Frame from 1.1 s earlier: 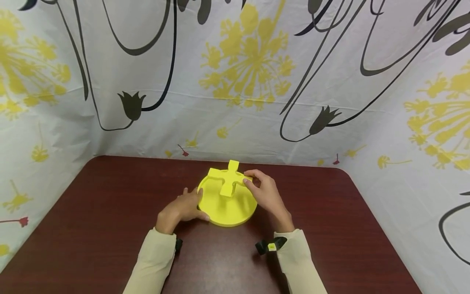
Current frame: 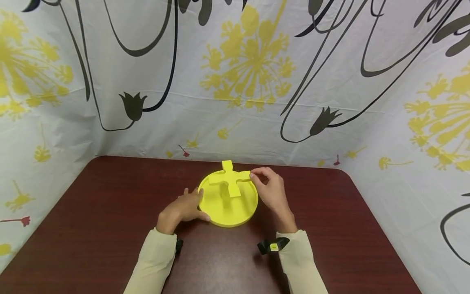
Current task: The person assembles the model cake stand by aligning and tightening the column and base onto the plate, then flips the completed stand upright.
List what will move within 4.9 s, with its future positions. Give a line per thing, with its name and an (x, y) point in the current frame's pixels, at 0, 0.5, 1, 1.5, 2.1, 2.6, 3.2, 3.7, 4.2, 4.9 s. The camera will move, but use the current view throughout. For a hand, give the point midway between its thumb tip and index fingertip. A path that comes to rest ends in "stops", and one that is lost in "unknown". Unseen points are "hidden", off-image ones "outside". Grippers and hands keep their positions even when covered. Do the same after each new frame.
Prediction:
yellow model cake stand: (228, 194) (228, 194) (228, 194) (228, 195) (228, 194) (228, 194) (228, 195) (229, 187) (230, 177) (233, 170)
right hand: (254, 174) (250, 177) (245, 184) (240, 187) (256, 181) (255, 203) (253, 202) (255, 201) (259, 192) (265, 189)

